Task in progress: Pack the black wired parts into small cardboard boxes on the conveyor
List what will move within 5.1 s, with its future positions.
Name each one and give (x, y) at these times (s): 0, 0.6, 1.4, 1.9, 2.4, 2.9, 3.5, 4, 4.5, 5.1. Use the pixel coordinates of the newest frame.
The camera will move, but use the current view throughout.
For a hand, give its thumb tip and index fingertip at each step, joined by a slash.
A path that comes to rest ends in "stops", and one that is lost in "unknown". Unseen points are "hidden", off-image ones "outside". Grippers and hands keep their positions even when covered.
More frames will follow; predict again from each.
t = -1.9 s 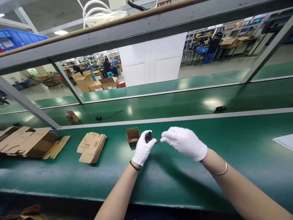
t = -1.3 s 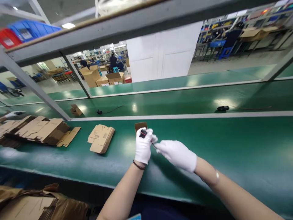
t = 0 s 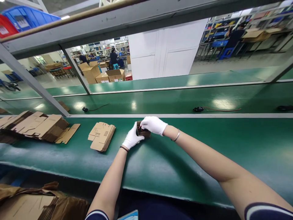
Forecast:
small cardboard box: (144, 131) (141, 125) (141, 103) (149, 99) stops
black wired part: (141, 129) hidden hidden (141, 104) hidden hidden hidden hidden hidden hidden
small cardboard box: (101, 134) (101, 134) (105, 133) (129, 136) (163, 140) (163, 140) (162, 136) (163, 138) (158, 130) (143, 131)
black wired part: (285, 108) (285, 108) (285, 108) (285, 108) (285, 108) (285, 108) (285, 108) (285, 108) (285, 108) (171, 109)
left hand: (145, 137)/(138, 123) (144, 137)/(142, 127) (107, 124)/(98, 121) unknown
right hand: (143, 126)/(143, 127) (144, 135)/(142, 133) (141, 110)/(141, 112) (128, 120)/(133, 107) (161, 124)/(155, 125) (163, 128)/(154, 124) (164, 130)/(159, 129) (164, 132)/(159, 130) (157, 134)/(150, 131) (168, 105)/(167, 105)

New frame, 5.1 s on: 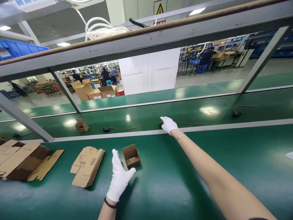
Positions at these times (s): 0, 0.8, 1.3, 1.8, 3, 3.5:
small cardboard box: (131, 156) (131, 156) (131, 156) (131, 156) (127, 156) (127, 151)
black wired part: (162, 125) (148, 158) (160, 176) (139, 162) (127, 159) hidden
left hand: (132, 165)/(113, 148) (156, 155)/(147, 144) (172, 187)/(158, 154) (147, 160)/(142, 152) (134, 163)/(129, 150) (134, 161)/(130, 151)
right hand: (157, 121)/(157, 121) (162, 160)/(158, 158) (156, 148)/(154, 146) (153, 176)/(154, 177) (132, 156)/(129, 153) (133, 160)/(131, 159)

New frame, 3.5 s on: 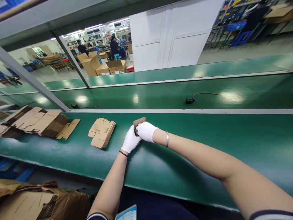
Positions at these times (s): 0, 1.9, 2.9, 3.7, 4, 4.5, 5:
small cardboard box: (139, 125) (107, 95) stops
small cardboard box: (102, 131) (152, 130) (156, 133) (152, 122) (150, 126) (144, 129) (144, 129)
black wired part: hidden hidden hidden (231, 93) (231, 93) (200, 94) (195, 95)
left hand: (143, 135)/(140, 126) (137, 118)/(140, 125) (149, 123)/(152, 121) (143, 128)/(140, 118) (145, 133)/(132, 120) (138, 135)/(120, 125) (166, 139)/(158, 127)
right hand: (142, 134)/(141, 133) (150, 123)/(144, 113) (156, 122)/(151, 122) (151, 123)/(142, 120) (149, 135)/(146, 135) (190, 94)/(187, 93) (187, 100)/(188, 99)

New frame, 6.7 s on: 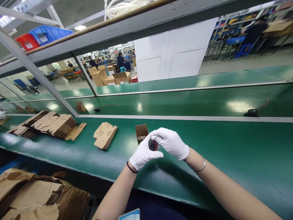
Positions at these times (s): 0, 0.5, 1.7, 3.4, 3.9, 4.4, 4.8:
small cardboard box: (142, 133) (142, 133) (141, 129) (117, 106) stops
black wired part: (152, 145) (142, 138) hidden hidden (128, 108) hidden hidden
small cardboard box: (105, 134) (105, 134) (105, 134) hidden hidden (155, 134) (148, 125)
left hand: (165, 152)/(160, 136) (149, 139)/(143, 132) (143, 139)/(141, 128) unknown
right hand: (154, 135)/(151, 137) (145, 140)/(143, 136) (144, 140)/(142, 139) unknown

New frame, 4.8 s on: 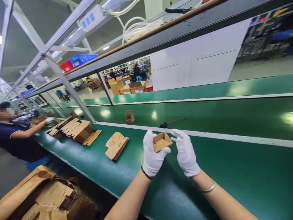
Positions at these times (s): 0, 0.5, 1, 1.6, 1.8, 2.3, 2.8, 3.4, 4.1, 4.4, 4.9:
small cardboard box: (162, 142) (154, 142) (163, 141) (154, 145) stops
black wired part: hidden hidden outside outside (279, 131) (251, 126) (188, 144) (154, 150) (141, 150) (152, 163) (142, 158)
left hand: (170, 150)/(153, 132) (159, 147)/(140, 135) (161, 151)/(150, 138) unknown
right hand: (177, 138)/(173, 132) (166, 140)/(155, 136) (160, 149)/(156, 145) (196, 128)/(196, 130) (253, 125)/(257, 125) (253, 127)/(245, 122) (196, 158)/(201, 135) (189, 149)/(186, 147) (170, 164)/(167, 164) (167, 157)/(167, 156) (159, 155)/(155, 150)

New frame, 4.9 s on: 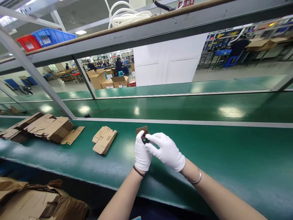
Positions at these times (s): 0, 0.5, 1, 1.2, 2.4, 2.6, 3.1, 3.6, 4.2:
small cardboard box: (142, 130) (141, 131) (141, 132) (141, 132) (170, 102) stops
black wired part: (145, 139) (143, 134) hidden hidden (171, 103) (171, 103) (171, 103) (171, 103) hidden
small cardboard box: (104, 139) (104, 139) (104, 139) (104, 139) (133, 127) (157, 138) (162, 141) (156, 130) (158, 137)
right hand: (149, 141)/(145, 138) (143, 132)/(141, 132) (144, 141)/(141, 142) (144, 143)/(142, 141) (145, 118)/(144, 110) (150, 121)/(148, 117) (163, 118)/(158, 121) (155, 125)/(153, 124) (160, 127)/(154, 129)

